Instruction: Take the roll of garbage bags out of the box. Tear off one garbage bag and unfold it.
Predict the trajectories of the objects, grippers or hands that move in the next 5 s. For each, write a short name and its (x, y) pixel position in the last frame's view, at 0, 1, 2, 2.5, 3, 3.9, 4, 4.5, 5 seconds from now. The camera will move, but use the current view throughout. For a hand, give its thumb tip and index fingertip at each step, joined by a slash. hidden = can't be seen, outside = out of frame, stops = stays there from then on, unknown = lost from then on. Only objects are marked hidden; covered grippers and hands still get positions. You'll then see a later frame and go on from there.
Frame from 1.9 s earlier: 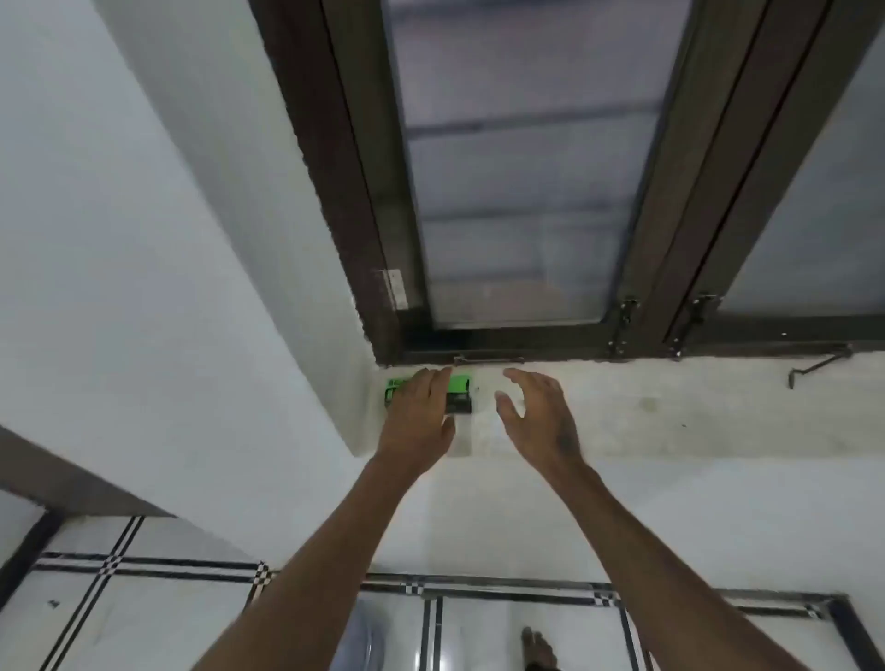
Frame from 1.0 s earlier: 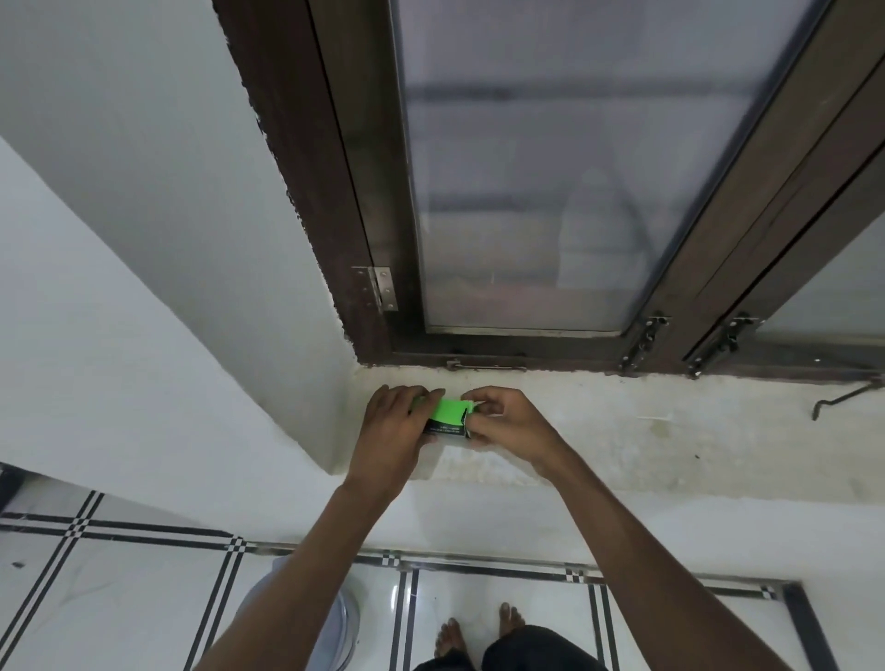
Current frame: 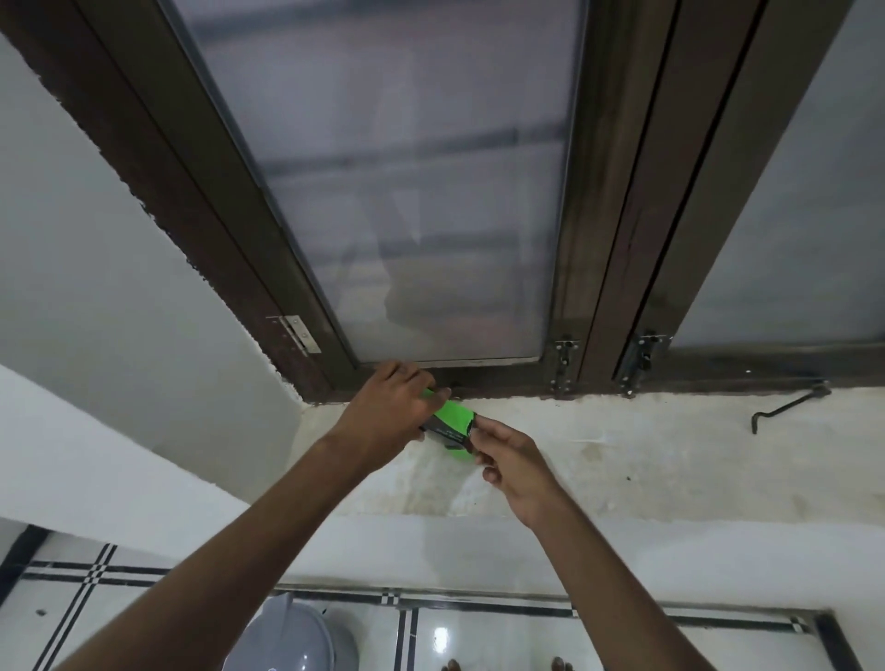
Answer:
green and black garbage bag box: (441, 418) (449, 426) (394, 431) (381, 433) stops
roll of black garbage bags: hidden hidden (481, 449) (526, 439) (530, 438) (523, 443) (523, 448) (531, 449) (581, 456)
single black garbage bag: hidden hidden hidden hidden hidden (634, 422) (640, 423) (678, 426) (746, 428)
left hand: (406, 452)/(431, 398) (424, 462)/(445, 409) (402, 455)/(398, 402) (507, 426)/(533, 435) (538, 415)/(560, 422) (536, 428)/(539, 424) (539, 430)/(540, 427) (552, 431)/(558, 426) (610, 450)/(598, 425)
right hand: (471, 436)/(464, 419) (485, 444)/(500, 426) (501, 481)/(481, 432) (537, 440)/(525, 429) (579, 424)/(561, 409) (724, 411)/(717, 413) (738, 409)/(731, 412) (816, 404)/(822, 419) (596, 418)/(585, 394)

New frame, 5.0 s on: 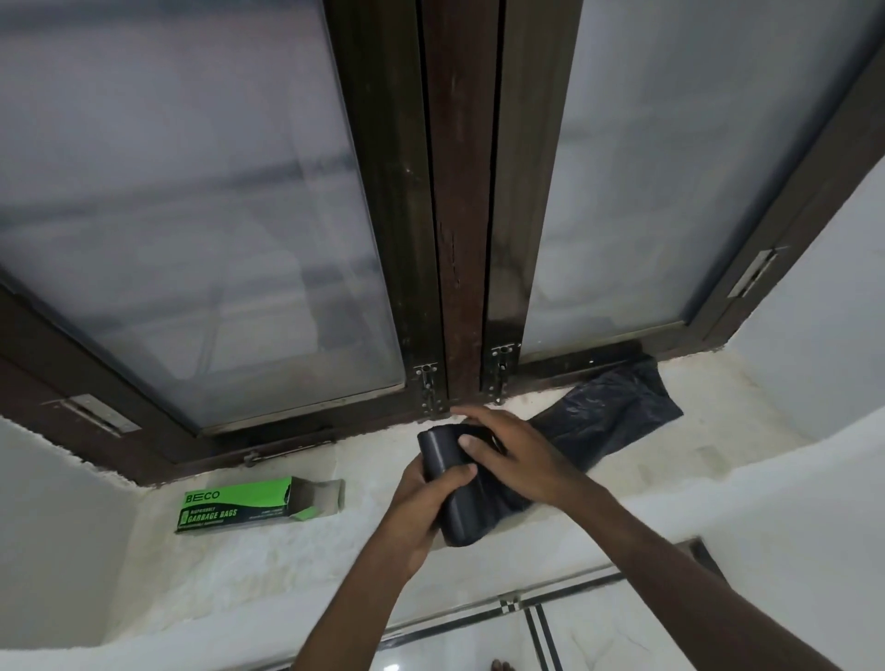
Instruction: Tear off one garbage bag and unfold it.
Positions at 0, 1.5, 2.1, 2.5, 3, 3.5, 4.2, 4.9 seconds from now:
roll of black garbage bags: (452, 481) (423, 482) (424, 483) (419, 483) (419, 482) (400, 481) (412, 487) (400, 467)
single black garbage bag: (588, 422) (607, 418) (602, 428) (602, 444) (601, 450) (598, 451) (599, 455) (610, 453)
left hand: (477, 470)/(466, 444) (442, 471)/(440, 444) (452, 479)/(426, 447) (448, 480)/(427, 446) (447, 482)/(431, 440) (428, 456)/(414, 442) (436, 478)/(432, 454) (419, 445)/(407, 430)
right hand: (461, 440)/(450, 416) (454, 465)/(441, 420) (454, 461)/(472, 458) (454, 446)/(456, 444) (455, 438)/(455, 437) (448, 442)/(445, 442) (448, 433)/(449, 444) (468, 401)/(460, 407)

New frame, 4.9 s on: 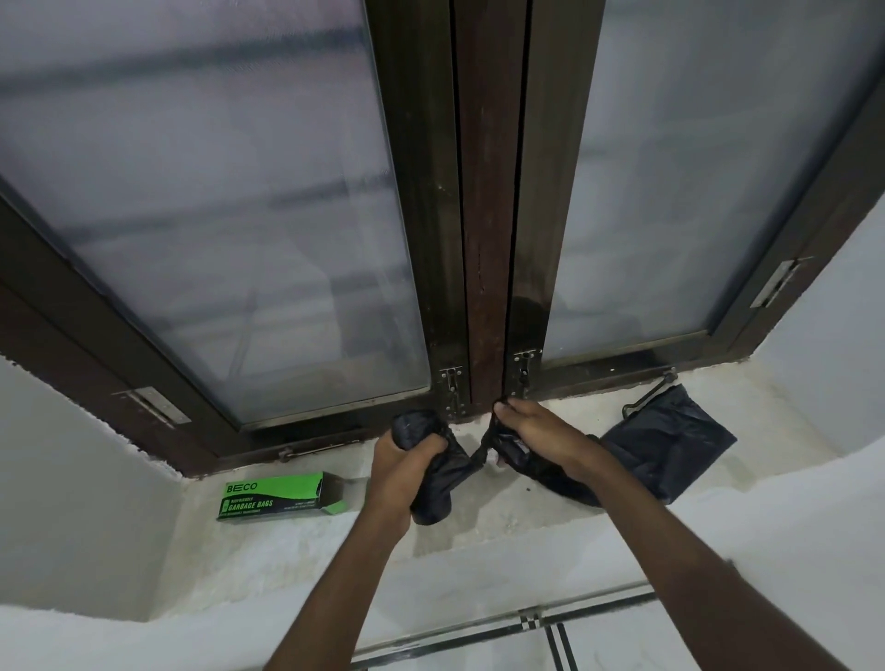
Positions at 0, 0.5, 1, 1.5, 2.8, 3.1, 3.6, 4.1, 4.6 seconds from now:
roll of black garbage bags: (426, 465) (419, 469) (432, 469) (412, 474) (372, 456) (381, 499) (380, 483) (359, 484) (358, 492)
single black garbage bag: (629, 454) (632, 451) (622, 459) (655, 443) (595, 477) stops
left hand: (444, 444)/(433, 430) (438, 440)/(417, 427) (448, 442)/(433, 427) (422, 443)/(410, 434) (330, 434)/(323, 426) (300, 495)/(307, 488) (338, 503)/(336, 471) (316, 551)/(320, 465) (312, 524)/(310, 482)
right hand: (491, 404)/(483, 410) (484, 480)/(487, 481) (472, 470)/(480, 465) (535, 431)/(546, 431) (382, 481)/(382, 452) (402, 508)/(394, 485) (391, 478)/(402, 473) (371, 483)/(376, 472) (373, 494)/(371, 480)

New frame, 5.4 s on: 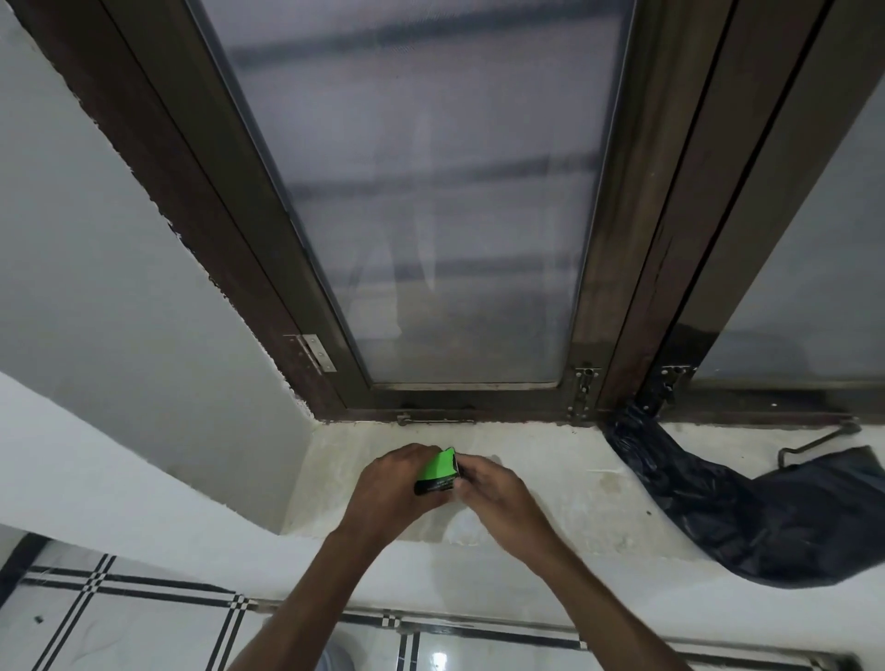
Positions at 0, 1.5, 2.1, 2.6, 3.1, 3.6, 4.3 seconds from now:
green and black garbage bag box: (422, 470) (411, 486) (415, 491) (400, 476) (387, 475) stops
single black garbage bag: (754, 523) (754, 523) (754, 523) (754, 523) (749, 516) (744, 524) outside
left hand: (454, 491)/(445, 451) (464, 500)/(450, 479) (473, 523)/(460, 478) (453, 516)/(441, 461) (612, 499)/(616, 497) (667, 572)/(683, 574) outside
right hand: (452, 482)/(446, 456) (489, 489)/(480, 483) (466, 506)/(468, 489) (475, 496)/(457, 456) (860, 480)/(879, 467) (834, 535)/(848, 535) outside

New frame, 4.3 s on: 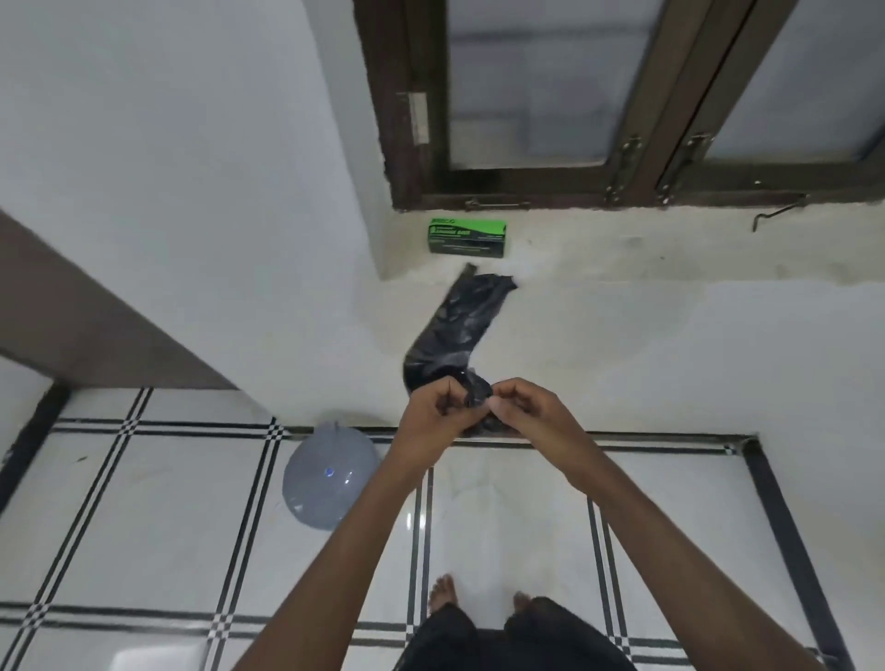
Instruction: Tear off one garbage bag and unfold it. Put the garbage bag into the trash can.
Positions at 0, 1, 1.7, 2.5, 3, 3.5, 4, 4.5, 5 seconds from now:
single black garbage bag: (449, 339) (296, 538) (157, 589) (221, 502) (256, 488) (242, 514) (220, 477) (256, 596) (224, 491)
left hand: (485, 412)/(469, 414) (235, 562)/(232, 537) (70, 550)/(103, 565) (105, 531)/(117, 522) (73, 526)/(99, 517) (66, 559)/(94, 537) (60, 503)/(50, 459) (116, 667)/(130, 652) (93, 588)/(65, 592)
right hand: (489, 403)/(485, 402) (360, 510)/(360, 493) (212, 545)/(217, 527) (333, 468)/(330, 446) (373, 458)/(383, 442) (391, 469)/(402, 430) (354, 445)/(350, 435) (377, 537)/(371, 536) (348, 483)/(351, 448)

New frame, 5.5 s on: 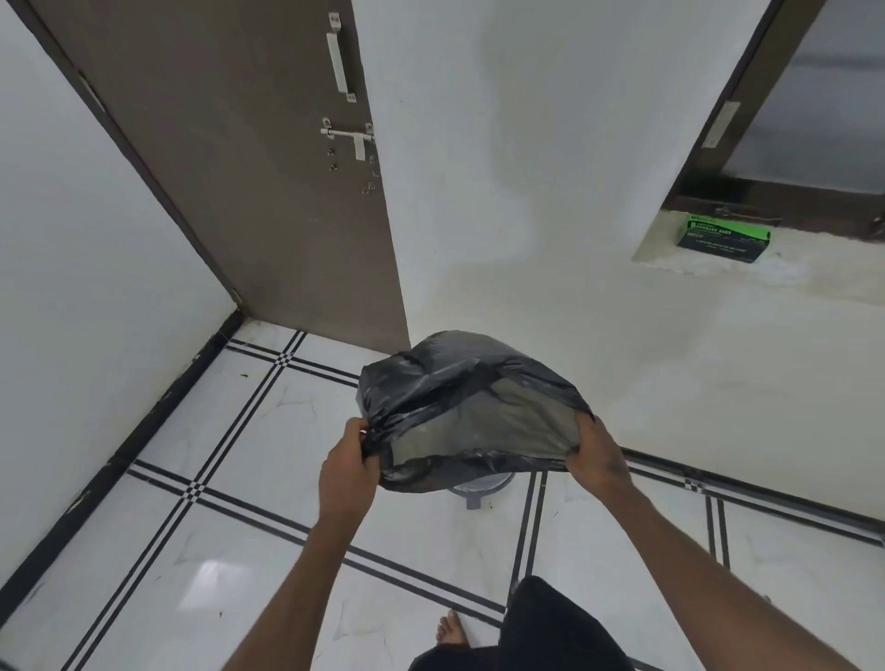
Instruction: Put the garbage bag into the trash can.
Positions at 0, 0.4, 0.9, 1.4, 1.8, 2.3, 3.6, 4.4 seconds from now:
single black garbage bag: (473, 412) (472, 443) (479, 433) (479, 415) (470, 402) (488, 431) (483, 442) (479, 423)
left hand: (365, 458)/(371, 439) (359, 484)/(355, 475) (397, 443)/(387, 457) (415, 414)/(409, 409) (428, 404)/(425, 404) (446, 438)/(447, 434) (448, 422)/(446, 416) (433, 410)/(442, 402)
right hand: (581, 454)/(572, 423) (578, 457)/(568, 424) (565, 414)/(565, 414) (548, 418)/(546, 407) (530, 420)/(531, 405) (545, 463)/(549, 446) (527, 472)/(522, 456) (524, 427)/(519, 410)

